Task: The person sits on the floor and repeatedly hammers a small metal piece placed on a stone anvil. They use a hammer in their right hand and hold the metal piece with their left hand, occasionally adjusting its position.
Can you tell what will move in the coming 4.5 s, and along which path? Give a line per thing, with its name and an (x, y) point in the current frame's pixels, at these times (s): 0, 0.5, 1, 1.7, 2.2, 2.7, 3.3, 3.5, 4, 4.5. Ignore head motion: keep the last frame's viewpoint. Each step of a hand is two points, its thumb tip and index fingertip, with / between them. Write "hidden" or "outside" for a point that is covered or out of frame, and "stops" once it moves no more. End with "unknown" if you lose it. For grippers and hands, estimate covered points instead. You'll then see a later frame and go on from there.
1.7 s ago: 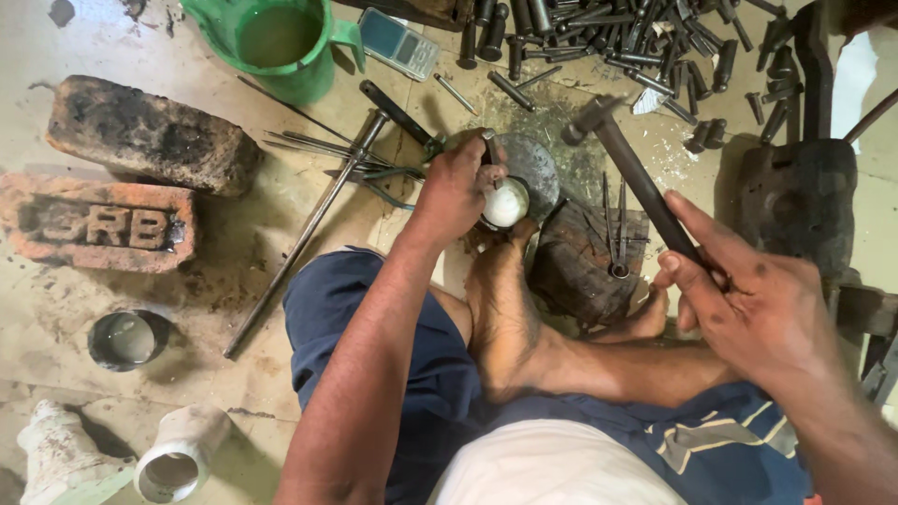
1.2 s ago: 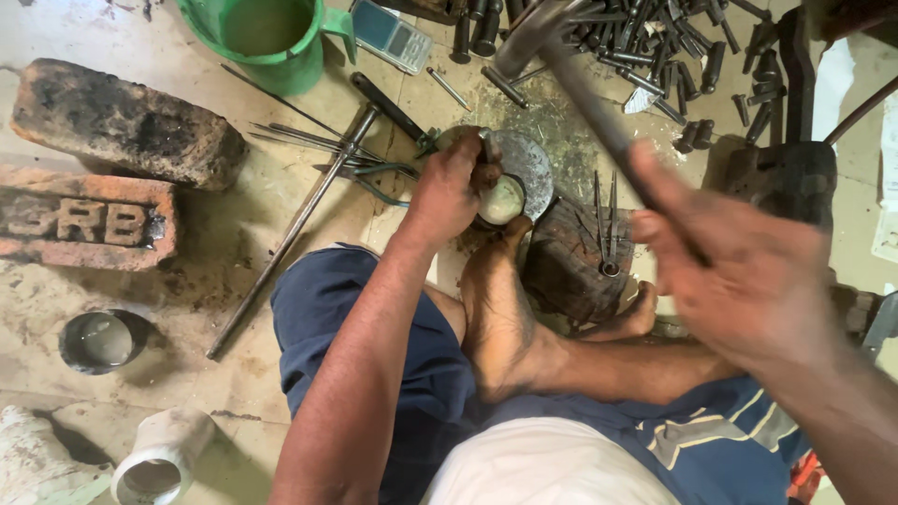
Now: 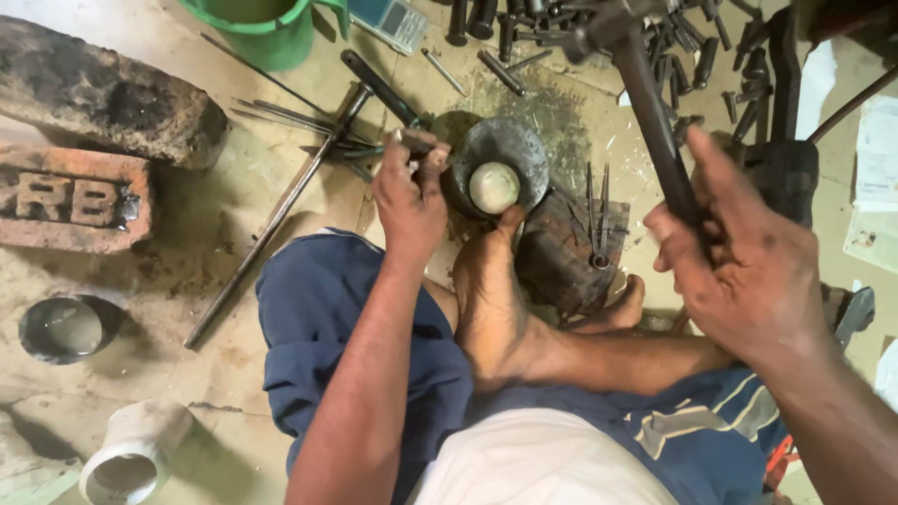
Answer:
claw hammer with dark handle: (668, 161) (599, 202) (530, 193) (529, 195) (537, 210) (545, 224) (598, 217) (610, 207) (612, 174) (541, 179)
small steel punch: (417, 143) (461, 162) (461, 170) (456, 174) (461, 175) (467, 184) (469, 183) (435, 150) (463, 161) (467, 163)
left hand: (441, 151)/(437, 147) (464, 178)/(461, 157) (460, 190)/(456, 151) (452, 204)/(445, 152) (464, 204)/(446, 155) (475, 200)/(459, 162) (467, 194)/(462, 175) (449, 155)/(439, 150) (455, 184)/(459, 157) (462, 182)/(465, 164)
right hand: (659, 221)/(680, 146) (629, 262)/(619, 202) (586, 260)/(545, 199) (580, 261)/(551, 217) (590, 274)/(556, 226) (595, 281)/(570, 233) (614, 256)/(611, 219) (629, 251)/(632, 212) (622, 229)/(624, 183) (581, 230)/(563, 186)

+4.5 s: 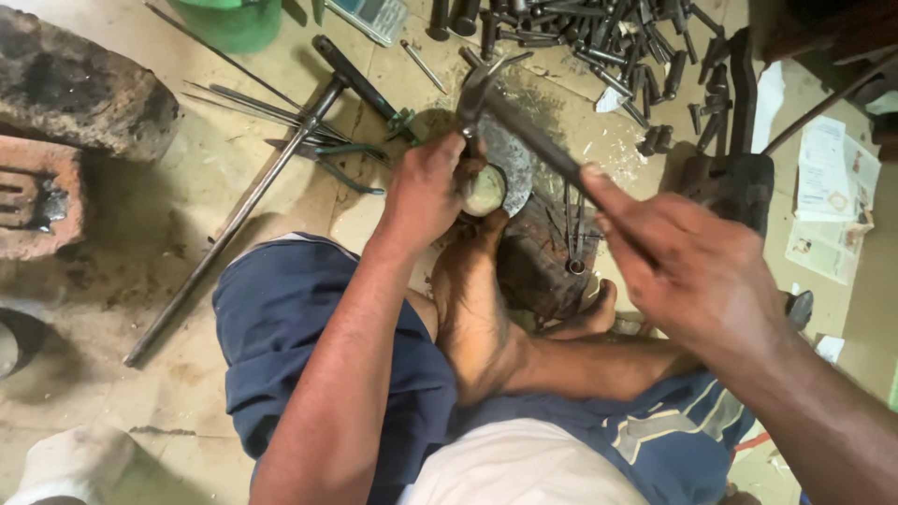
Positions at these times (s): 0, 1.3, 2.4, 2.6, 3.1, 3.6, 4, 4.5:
claw hammer with dark handle: (572, 171) (654, 291) (693, 248) (709, 236) (824, 154) (780, 169) (697, 172) (716, 231)
small steel punch: (470, 149) (489, 133) (514, 147) (512, 150) (514, 150) (518, 149) (525, 149) (495, 160)
left hand: (463, 170)/(469, 149) (496, 146)/(500, 137) (495, 175)/(515, 125) (501, 173)/(517, 128) (508, 177)/(518, 127) (502, 176)/(523, 126) (503, 183)/(531, 132) (499, 176)/(501, 156)
right hand: (613, 230)/(600, 181) (654, 333)/(665, 292) (701, 310)/(715, 265) (718, 291)/(737, 242) (809, 241)/(848, 180) (762, 246)/(809, 194) (694, 246)/(699, 203) (727, 283)/(747, 236)

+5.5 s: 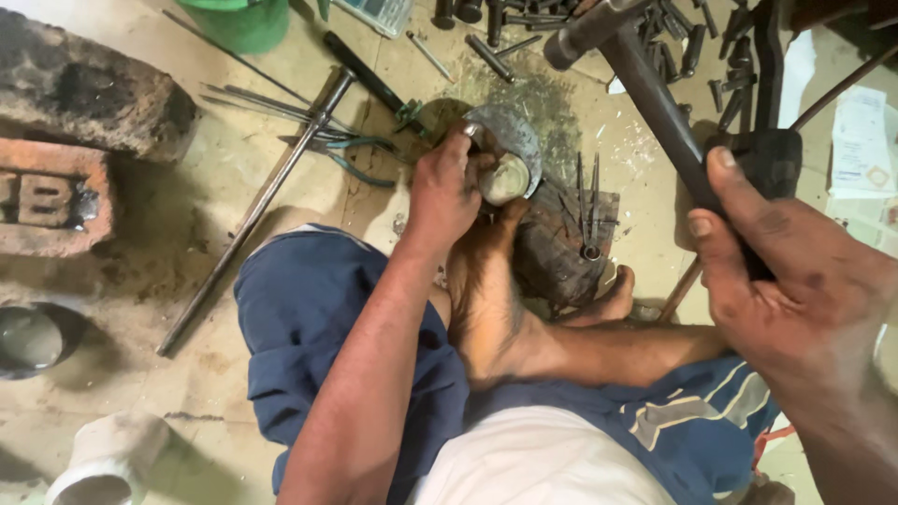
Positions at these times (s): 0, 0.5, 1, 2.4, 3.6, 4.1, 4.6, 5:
claw hammer with dark handle: (681, 147) (615, 152) (679, 189) (573, 198) (579, 240) (642, 225) (660, 179) (596, 163)
small steel punch: (478, 142) (491, 138) (474, 156) (480, 160) (481, 183) (461, 158) (480, 144) (490, 142)
left hand: (472, 165)/(474, 121) (478, 157)/(490, 112) (471, 173)/(469, 140) (476, 178)/(481, 131) (478, 206)/(484, 168) (474, 170)/(469, 154) (474, 167)/(483, 133) (480, 168)/(489, 113)
right hand: (699, 228)/(712, 164) (654, 231)/(640, 179) (701, 247)/(722, 193) (629, 253)/(602, 198) (624, 290)/(608, 251) (665, 271)/(674, 232) (688, 241)/(705, 202) (645, 226)/(631, 177)

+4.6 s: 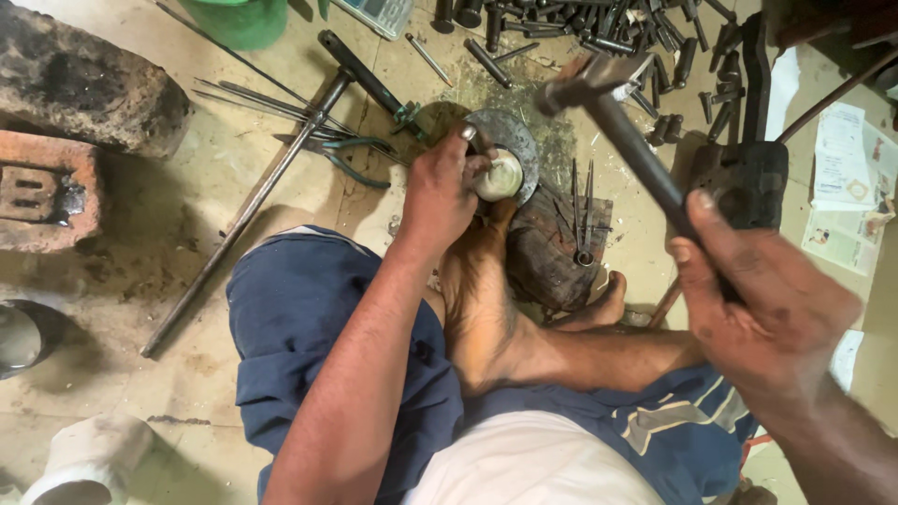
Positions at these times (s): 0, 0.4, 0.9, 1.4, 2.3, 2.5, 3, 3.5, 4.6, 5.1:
claw hammer with dark handle: (659, 182) (596, 165) (628, 151) (697, 130) (722, 152) (695, 169) (682, 195) (684, 225) (670, 211) (655, 229)
small steel punch: (477, 144) (487, 142) (492, 134) (504, 128) (520, 133) (523, 131) (543, 138) (537, 121) (561, 145) (562, 156)
left hand: (471, 168)/(481, 133) (476, 169)/(487, 113) (478, 159)/(492, 103) (476, 155)/(499, 92) (494, 150)/(525, 98) (492, 144)/(529, 95) (512, 146)/(552, 124) (540, 136)/(531, 119) (540, 149)/(575, 114) (547, 148)/(572, 132)
right hand: (686, 245)/(705, 206) (644, 230)/(631, 180) (661, 215)/(657, 174) (694, 199)/(706, 152) (698, 201)/(721, 161) (692, 217)/(718, 172) (684, 234)/(714, 190) (673, 253)/(696, 211) (673, 248)/(707, 204) (653, 267)/(682, 232)

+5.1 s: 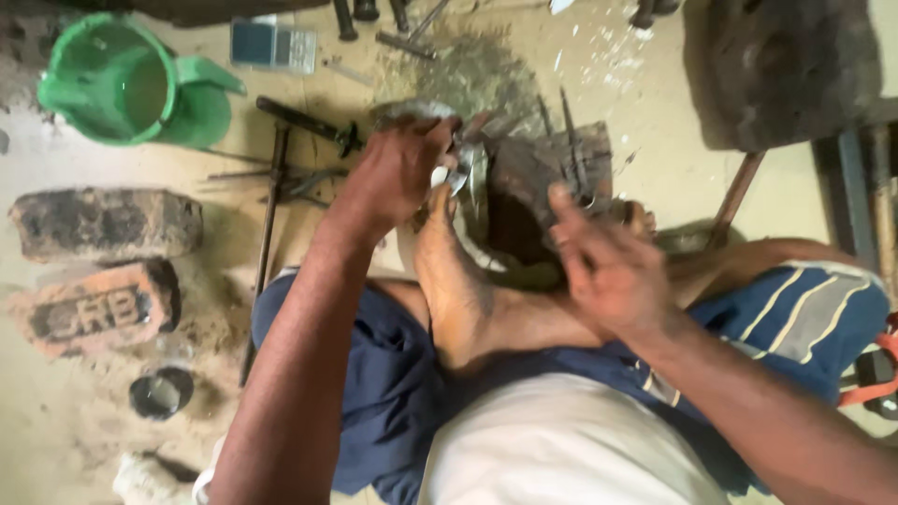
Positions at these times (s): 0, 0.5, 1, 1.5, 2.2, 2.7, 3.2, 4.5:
claw hammer with dark handle: (547, 196) (559, 218) (593, 237) (587, 225) (594, 192) (549, 115) (481, 128) (544, 133)
small steel punch: (453, 147) (458, 156) hidden hidden (387, 122) (410, 122) (402, 118) (370, 132)
round silver domed metal piece: (441, 177) (433, 169) (425, 161) (437, 167) (430, 170) stops
left hand: (432, 149)/(454, 120) (450, 165)/(463, 144) (422, 163)/(410, 127) (406, 177)/(439, 125) (409, 136)/(402, 119) (424, 136)/(412, 127) (415, 136)/(403, 128) (391, 145)/(384, 132)
right hand: (567, 233)/(569, 192) (572, 239)/(577, 200) (584, 239)/(588, 201) (584, 241)/(587, 202) (596, 225)/(598, 168) (556, 157)/(548, 83) (510, 151)/(481, 94) (561, 188)/(548, 106)

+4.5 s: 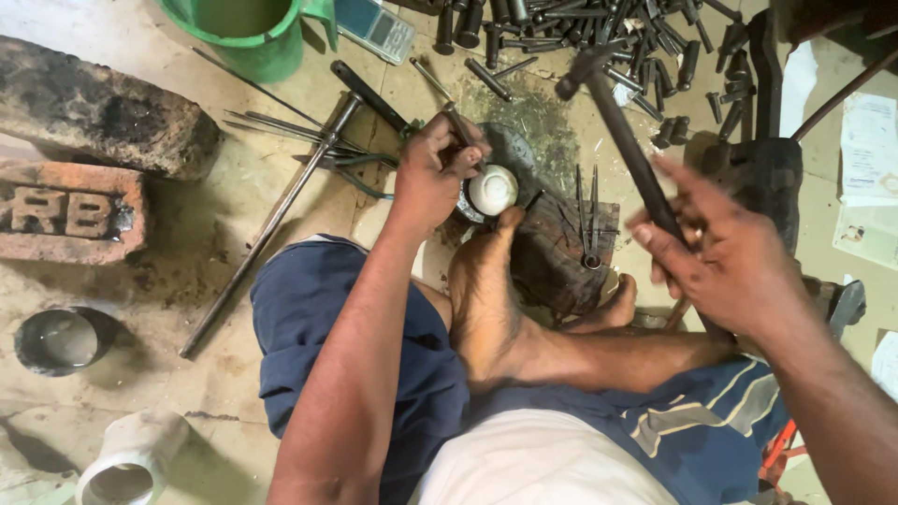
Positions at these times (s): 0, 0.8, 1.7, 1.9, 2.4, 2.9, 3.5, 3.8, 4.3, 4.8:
claw hammer with dark handle: (648, 185) (586, 123) (552, 164) (545, 190) (561, 226) (552, 138) (600, 172) (626, 168) (565, 160) (590, 140)
small steel punch: (462, 132) (472, 138) (462, 156) (459, 166) (464, 191) (450, 201) (457, 151) (472, 140) (475, 143) (472, 152)
left hand: (474, 151)/(476, 137) (479, 155)/(473, 119) (469, 170)/(451, 135) (465, 184)/(446, 148) (468, 201)/(459, 165) (464, 200)/(457, 196) (468, 164)/(465, 153) (475, 165)/(476, 140) (476, 169)/(475, 145) (472, 185)/(462, 141)
right hand: (652, 233)/(655, 166) (604, 184)/(583, 120) (611, 240)/(577, 176) (614, 256)/(566, 195) (626, 298)/(581, 234) (545, 183)/(534, 164) (610, 218)/(612, 178) (653, 223)/(649, 163) (621, 226)/(584, 159) (652, 214)/(637, 163)

